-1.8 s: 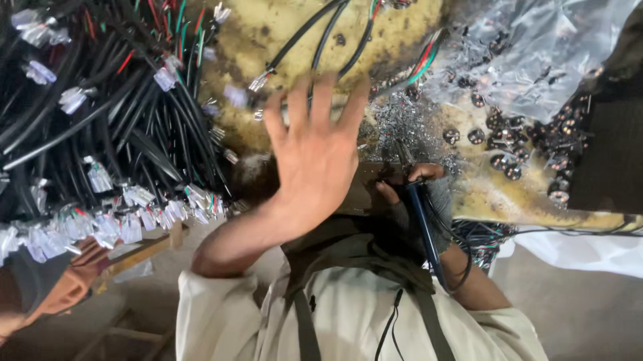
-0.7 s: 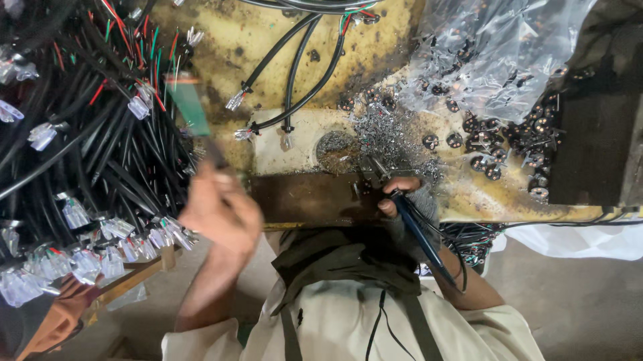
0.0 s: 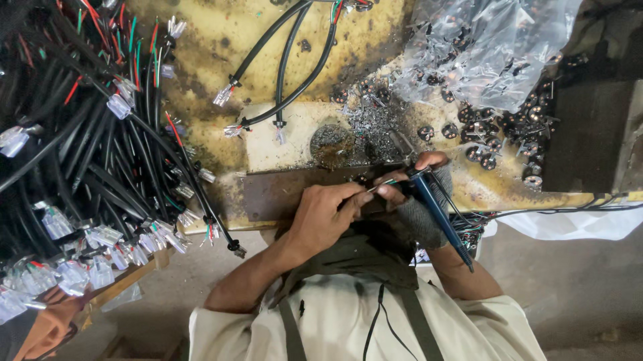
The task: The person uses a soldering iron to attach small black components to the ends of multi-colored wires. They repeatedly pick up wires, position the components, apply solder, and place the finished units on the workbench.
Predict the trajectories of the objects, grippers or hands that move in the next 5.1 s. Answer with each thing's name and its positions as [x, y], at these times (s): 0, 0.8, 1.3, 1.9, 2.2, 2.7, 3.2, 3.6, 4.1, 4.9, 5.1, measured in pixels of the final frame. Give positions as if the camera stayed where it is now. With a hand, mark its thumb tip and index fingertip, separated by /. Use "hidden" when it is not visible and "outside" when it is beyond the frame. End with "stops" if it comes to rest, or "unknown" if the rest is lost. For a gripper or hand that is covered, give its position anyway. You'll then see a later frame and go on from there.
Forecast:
blue-handled soldering iron: [430, 201] [425, 208] [416, 209] [393, 218] [402, 227] [406, 252] [412, 256] [416, 252] [412, 255] [393, 222] [397, 219]
black cable with colored wires: [327, 206] [325, 219] [316, 220] [293, 204] [302, 224] [309, 220] [314, 223] [313, 222] stops
left hand: [365, 195]/[361, 198] [362, 204]/[357, 206] [353, 204]/[348, 200] [327, 171]/[312, 175] [344, 199]/[336, 195] [353, 198]/[343, 197] [357, 200]/[346, 199] [356, 200]/[346, 199] [357, 200]/[346, 199] [352, 205]/[342, 199] [354, 204]/[337, 199]
right hand: [379, 187]/[414, 168] [378, 192]/[411, 173] [372, 192]/[396, 177] [365, 205]/[379, 191] [376, 216]/[405, 194] [388, 227]/[399, 227] [391, 228]/[403, 227] [395, 226]/[406, 223] [391, 229]/[399, 230] [361, 203]/[376, 200] [351, 200]/[361, 192]

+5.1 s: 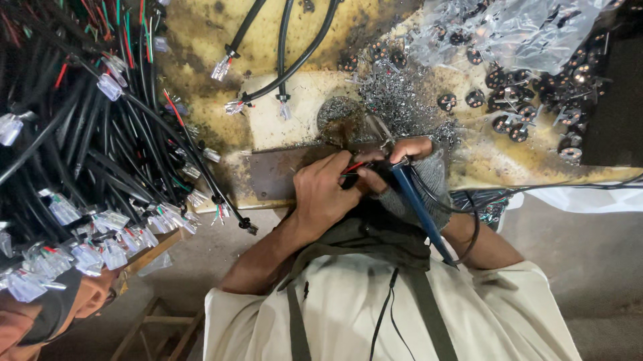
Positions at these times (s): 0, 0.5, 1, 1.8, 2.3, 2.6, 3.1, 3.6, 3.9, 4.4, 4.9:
blue-handled soldering iron: [410, 190] [412, 193] [409, 190] [401, 202] [403, 205] [406, 207] [420, 233] [427, 237] [439, 229] [426, 235] [444, 227]
black cable with colored wires: [321, 190] [316, 191] [309, 198] [309, 197] [316, 201] [321, 201] [325, 202] stops
small round black component: [365, 162] [365, 160] [358, 183] [360, 172] [361, 178] [363, 176] [365, 173] stops
left hand: [364, 175]/[346, 170] [358, 172]/[353, 159] [344, 171]/[340, 169] [341, 168]/[334, 174] [360, 192]/[358, 191] [359, 180]/[351, 180] [362, 178]/[353, 182] stops
right hand: [361, 171]/[371, 162] [380, 166]/[383, 161] [363, 173]/[396, 158] [362, 185]/[389, 177] [374, 186]/[389, 173] [387, 185]/[383, 172] [398, 202]/[406, 201] [405, 211]/[406, 220] [416, 210]/[424, 209] [399, 218]/[409, 215] [407, 197]/[417, 190]

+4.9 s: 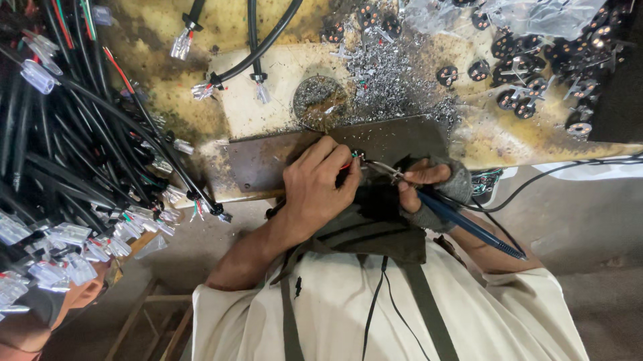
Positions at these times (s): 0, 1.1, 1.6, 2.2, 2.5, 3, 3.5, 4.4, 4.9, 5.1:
blue-handled soldering iron: [440, 208] [419, 186] [418, 185] [414, 180] [397, 191] [423, 179] [409, 178] [411, 176] [427, 171] [434, 162]
black cable with colored wires: [316, 187] [318, 183] [320, 179] [321, 179] [321, 182] [323, 185] [290, 210] hidden hidden hidden
black cable with colored wires: [161, 139] [161, 139] [161, 139] [161, 139] [161, 139] [161, 139] [161, 139] [131, 123] [314, 181] [316, 182]
left hand: [355, 160]/[344, 164] [355, 156]/[345, 160] [357, 157]/[347, 156] [359, 157]/[350, 156] [358, 161]/[350, 158] [362, 159]/[352, 163] [325, 203]/[320, 193] [174, 149]/[144, 122] [363, 163]/[362, 158] [356, 162]/[355, 151]
right hand: [401, 177]/[412, 170] [414, 154]/[400, 128] [412, 157]/[394, 140] [408, 157]/[396, 138] [404, 168]/[389, 147] [379, 153]/[413, 136] [372, 151]/[403, 141] [375, 153]/[389, 140] [383, 148]/[415, 133] [378, 149]/[418, 129]

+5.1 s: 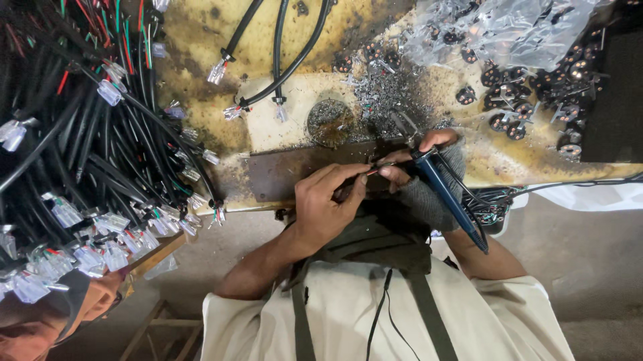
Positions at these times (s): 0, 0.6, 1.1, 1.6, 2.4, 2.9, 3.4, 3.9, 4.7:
blue-handled soldering iron: [438, 182] [428, 190] [423, 192] [414, 202] [422, 234] [427, 239] [426, 235] [431, 237] [407, 199]
black cable with colored wires: [327, 195] [326, 198] [318, 207] [295, 179] [320, 203] [323, 204] [326, 204] [327, 203] [323, 199]
left hand: [364, 178]/[363, 168] [359, 174]/[355, 170] [357, 187]/[353, 178] [326, 153]/[316, 152] [360, 181]/[355, 173] [364, 181]/[355, 175] [366, 182]/[358, 175] [366, 182]/[360, 175] [362, 179]/[353, 172]
right hand: [386, 169]/[422, 151] [383, 174]/[415, 156] [374, 180]/[385, 172] [381, 184]/[400, 167] [400, 211]/[412, 209] [408, 206]/[421, 204] [414, 208]/[424, 211] [403, 213]/[415, 212] [365, 184]/[389, 167]

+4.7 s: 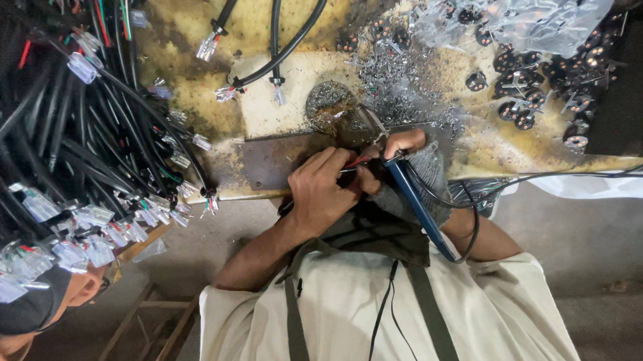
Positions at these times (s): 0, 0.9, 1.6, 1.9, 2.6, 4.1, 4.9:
blue-handled soldering iron: [406, 188] [416, 197] [414, 196] [410, 195] [397, 199] [425, 226] [427, 226]
black cable with colored wires: [320, 187] [319, 185] [277, 173] [289, 168] [317, 198] [324, 192] [324, 190]
small round black component: hidden [369, 156] [331, 142] [338, 134] [360, 164] stops
left hand: [360, 166]/[350, 159] [359, 170]/[355, 161] [313, 139]/[309, 139] [327, 131]/[316, 139] [355, 174]/[356, 168] [364, 173]/[353, 173] [364, 170]/[352, 173]
right hand: [363, 172]/[388, 154] [375, 176]/[394, 171] [368, 174]/[398, 160] [369, 169]/[391, 162] [392, 160]/[385, 180] [406, 198]/[416, 194] [403, 200]/[412, 195]

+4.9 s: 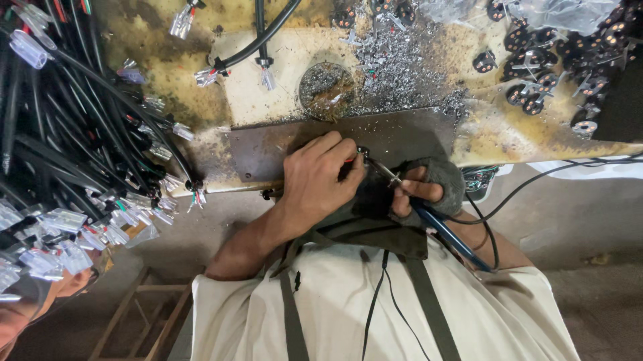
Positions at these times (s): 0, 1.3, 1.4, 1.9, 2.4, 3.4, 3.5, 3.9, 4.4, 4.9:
blue-handled soldering iron: [425, 214] [435, 212] [418, 215] [499, 115] [431, 171] [427, 173] [420, 176] [411, 174] [411, 166] [438, 159]
black cable with colored wires: [95, 82] [95, 82] [95, 82] [95, 82] [95, 82] [95, 82] [95, 82] [95, 82] [97, 91] [316, 183]
left hand: [360, 157]/[348, 160] [357, 162]/[345, 165] [358, 161]/[346, 164] [357, 153]/[347, 157] [359, 151]/[348, 155] [363, 153]/[354, 155] [362, 151]/[353, 153] [353, 159]/[332, 140] [167, 54]/outside [341, 179]/[349, 159]
right hand: [401, 187]/[410, 182] [405, 183]/[418, 177] [391, 191]/[406, 184] [473, 76]/[489, 81] [428, 131]/[420, 112] [382, 149]/[420, 130] [379, 151]/[413, 134] [373, 147]/[402, 132] [363, 142]/[403, 124] [395, 134]/[419, 119]

